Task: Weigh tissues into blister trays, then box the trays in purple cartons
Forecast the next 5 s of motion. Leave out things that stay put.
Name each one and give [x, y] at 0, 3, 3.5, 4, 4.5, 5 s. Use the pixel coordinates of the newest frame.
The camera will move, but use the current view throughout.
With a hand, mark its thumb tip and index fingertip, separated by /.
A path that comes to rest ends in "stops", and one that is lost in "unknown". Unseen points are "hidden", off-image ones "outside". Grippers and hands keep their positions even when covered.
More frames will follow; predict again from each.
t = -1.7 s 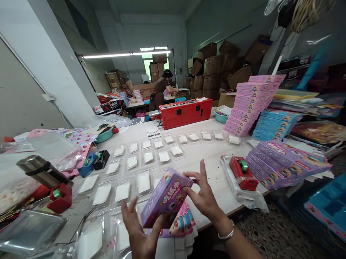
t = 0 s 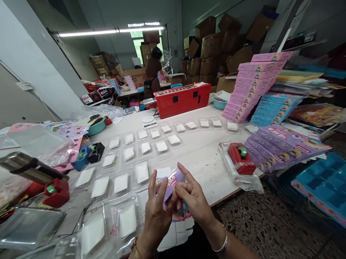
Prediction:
purple carton: [173, 189] hidden hidden hidden [277, 120] [277, 120]
purple carton: [178, 202] [178, 202] [178, 202] [178, 202] [181, 194] [166, 192]
left hand: [170, 193]/[166, 179] [115, 226]/[105, 223] [139, 225]/[115, 218] [140, 220]/[121, 210] [171, 195]/[156, 185] [145, 177]/[148, 174]

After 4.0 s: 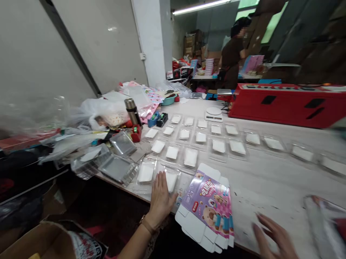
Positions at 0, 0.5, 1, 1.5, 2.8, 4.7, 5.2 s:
purple carton: [208, 201] [219, 203] [239, 205] [222, 187] [239, 196] hidden [214, 185]
clear blister tray with tissues: [237, 147] [237, 147] [237, 147] [237, 147] [237, 147] [247, 157] [292, 227]
left hand: [177, 192]/[166, 173] [212, 199]/[198, 177] [220, 172]/[216, 168] [205, 175]/[203, 169] [229, 188]/[229, 189] unknown
right hand: [248, 217]/[251, 208] [229, 187]/[231, 185] [237, 218]/[281, 198] [230, 191]/[237, 179] [255, 201]/[244, 195] [237, 164]/[242, 161] [292, 253]/[286, 229]

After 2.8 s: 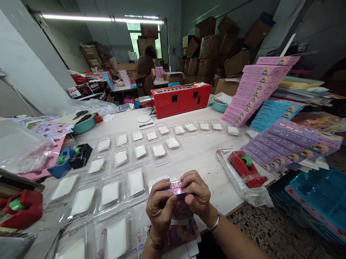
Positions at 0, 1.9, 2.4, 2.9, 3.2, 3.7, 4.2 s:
purple carton: [180, 201] hidden [166, 199] [168, 200] [172, 200] [173, 199] [178, 236]
clear blister tray with tissues: [172, 143] [182, 148] [219, 186] [204, 217] [198, 209] hidden hidden
right hand: [189, 200]/[183, 196] [178, 157]/[181, 152] [226, 203]/[218, 189] [220, 237]/[205, 221] [201, 232]/[188, 208] [193, 231]/[198, 190] [180, 203]/[182, 177]

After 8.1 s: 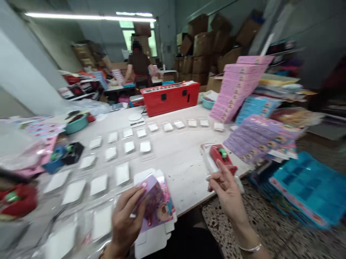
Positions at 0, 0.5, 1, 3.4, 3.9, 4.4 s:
purple carton: [150, 198] [149, 197] [146, 192] hidden [233, 159] [238, 161]
purple carton: [161, 210] [161, 210] [161, 210] [161, 210] [161, 210] [149, 200]
left hand: [143, 202]/[143, 191] [140, 203]/[146, 190] [137, 203]/[119, 188] unknown
right hand: [210, 178]/[216, 160] [151, 196]/[168, 169] [155, 188]/[153, 162] unknown

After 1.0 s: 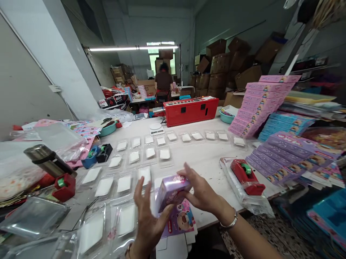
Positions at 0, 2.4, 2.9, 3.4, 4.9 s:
purple carton: [173, 193] hidden [260, 178] [267, 179] [267, 179]
purple carton: [180, 218] [180, 218] [180, 218] [172, 204] [172, 198]

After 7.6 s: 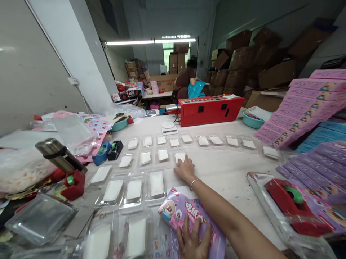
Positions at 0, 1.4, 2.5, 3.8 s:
purple carton: [189, 219] [189, 216] [189, 217] [196, 230]
clear blister tray with tissues: [181, 158] outside [237, 257] hidden
left hand: [204, 238]/[209, 223] [193, 227]/[190, 217] [207, 244]/[208, 228] [189, 249]/[200, 229]
right hand: [175, 168]/[178, 161] outside outside/[224, 230] [209, 257]/[201, 232]

